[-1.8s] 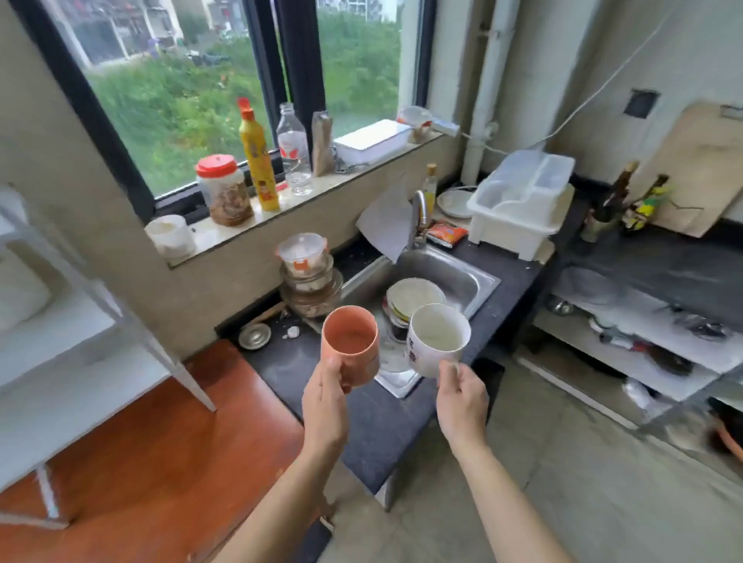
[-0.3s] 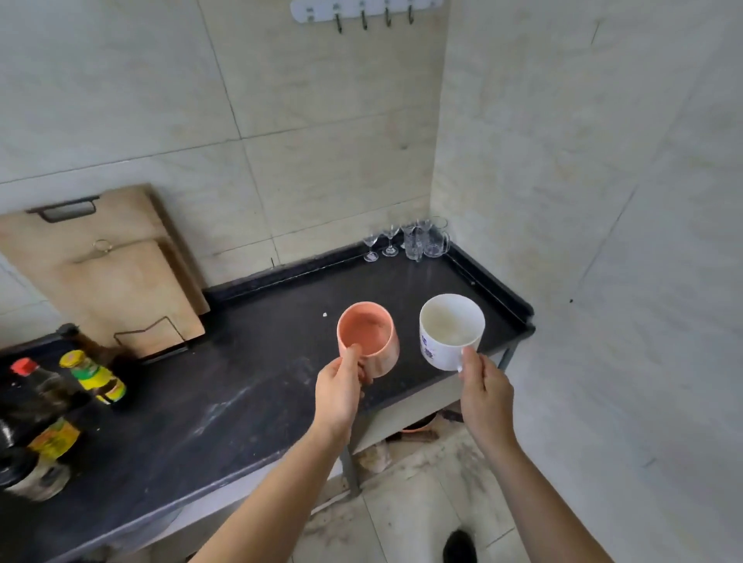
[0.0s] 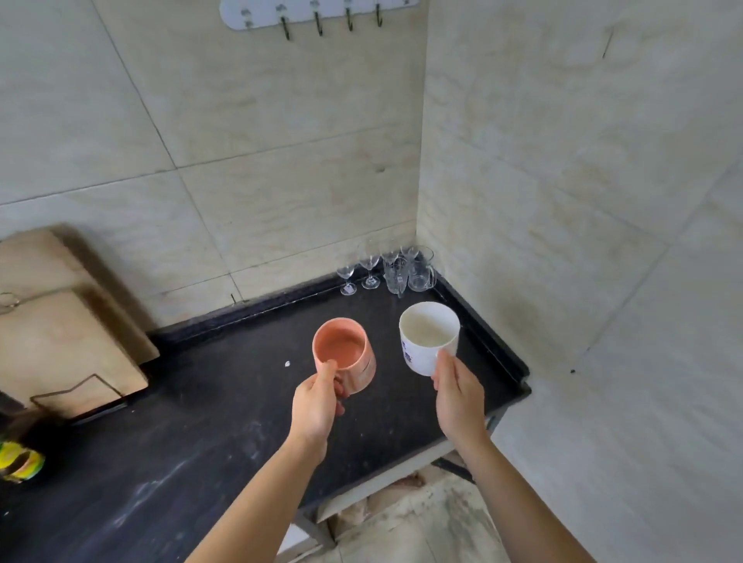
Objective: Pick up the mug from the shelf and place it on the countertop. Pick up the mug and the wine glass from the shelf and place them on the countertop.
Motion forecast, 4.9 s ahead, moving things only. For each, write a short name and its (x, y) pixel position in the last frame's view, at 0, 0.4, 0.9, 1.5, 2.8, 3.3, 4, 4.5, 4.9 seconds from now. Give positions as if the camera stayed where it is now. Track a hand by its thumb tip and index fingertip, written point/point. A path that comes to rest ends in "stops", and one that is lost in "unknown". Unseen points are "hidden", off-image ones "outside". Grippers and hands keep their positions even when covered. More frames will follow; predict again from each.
pink ceramic mug: (345, 355) (332, 306) (346, 299) (339, 295) stops
white mug with purple print: (428, 338) (399, 290) (385, 286) (368, 283) (373, 286) stops
left hand: (329, 362)/(338, 392) (323, 316)/(338, 330) (341, 301)/(348, 314) (338, 297)/(344, 307) (182, 290)/(132, 282) unknown
right hand: (443, 352)/(433, 378) (412, 300)/(407, 315) (398, 292)/(394, 306) (380, 289)/(376, 302) (232, 249)/(222, 220) outside unknown

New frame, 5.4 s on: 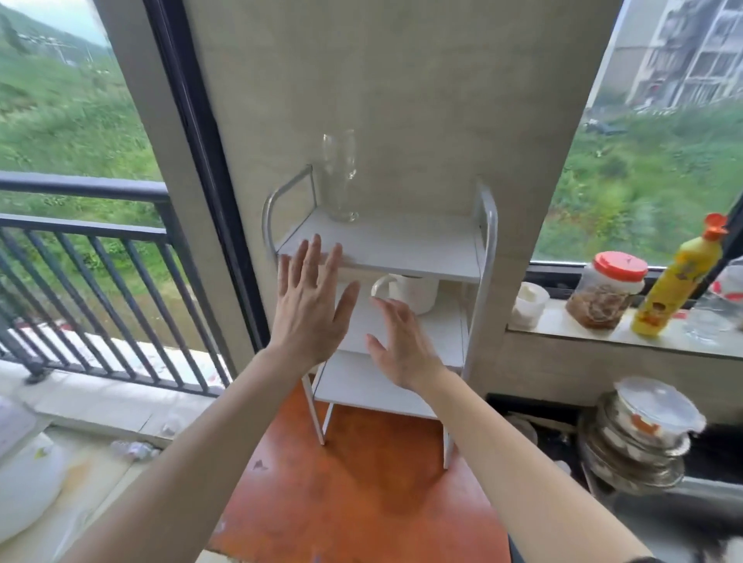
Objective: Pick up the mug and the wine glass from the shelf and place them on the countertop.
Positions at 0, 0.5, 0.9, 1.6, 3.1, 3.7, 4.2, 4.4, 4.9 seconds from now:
wide white mug with orange print: (412, 291) (412, 291) (394, 300) (403, 388) hidden hidden hidden hidden hidden
small clear wine glass: (340, 174) (338, 164) (339, 162) (293, 364) hidden hidden hidden hidden hidden
left hand: (352, 283)/(336, 246) (365, 181)/(308, 157) (365, 164)/(319, 155) (325, 364)/(286, 336) unknown
right hand: (365, 333)/(375, 296) (362, 320)/(367, 309) (391, 316)/(403, 322) (417, 402)/(429, 401) unknown

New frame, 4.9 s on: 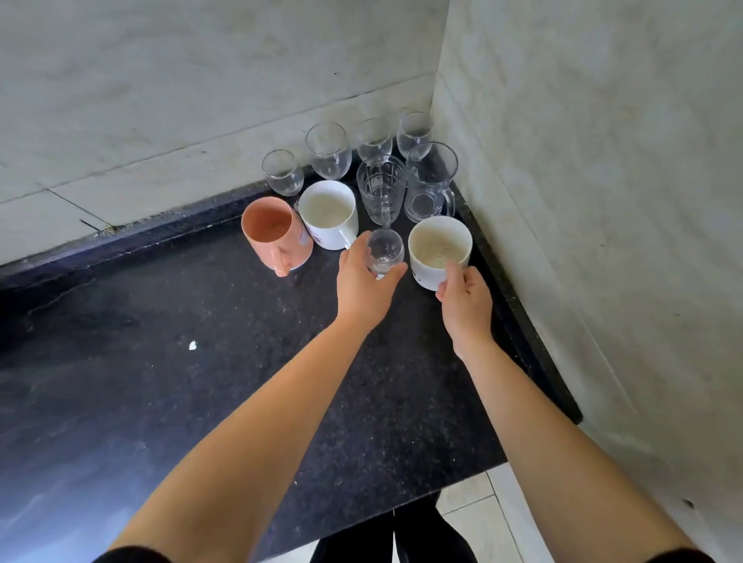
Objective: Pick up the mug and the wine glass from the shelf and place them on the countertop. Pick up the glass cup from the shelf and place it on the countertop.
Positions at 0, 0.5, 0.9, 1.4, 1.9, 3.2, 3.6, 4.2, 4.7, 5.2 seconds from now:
left hand: (405, 266)/(383, 235) (409, 258)/(377, 226) (381, 265)/(338, 221) unknown
right hand: (449, 263)/(441, 282) (455, 264)/(446, 285) (450, 261)/(481, 250) outside unknown

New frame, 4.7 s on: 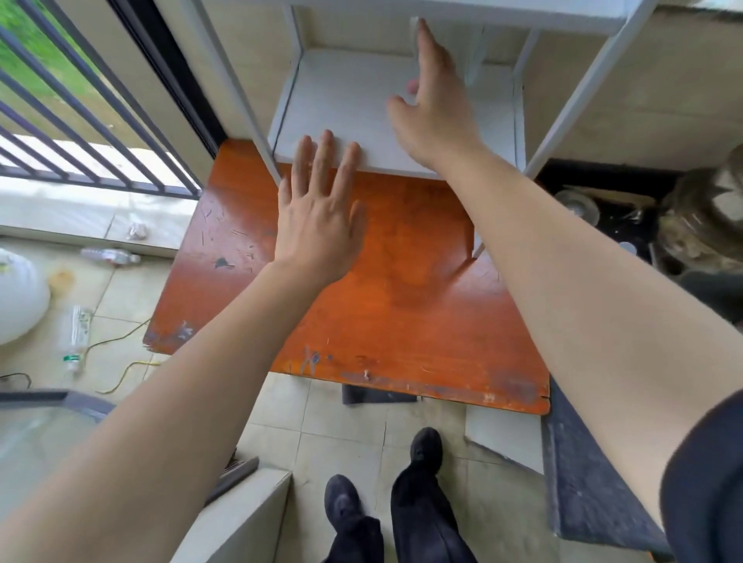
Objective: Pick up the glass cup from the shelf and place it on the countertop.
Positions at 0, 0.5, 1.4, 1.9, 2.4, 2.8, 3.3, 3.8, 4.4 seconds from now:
ribbed glass cup with handle: (455, 55) (449, 96) outside hidden hidden hidden hidden hidden hidden
left hand: (358, 201)/(346, 145) (354, 207)/(348, 142) outside unknown
right hand: (398, 95)/(422, 27) (458, 105)/(440, 144) unknown

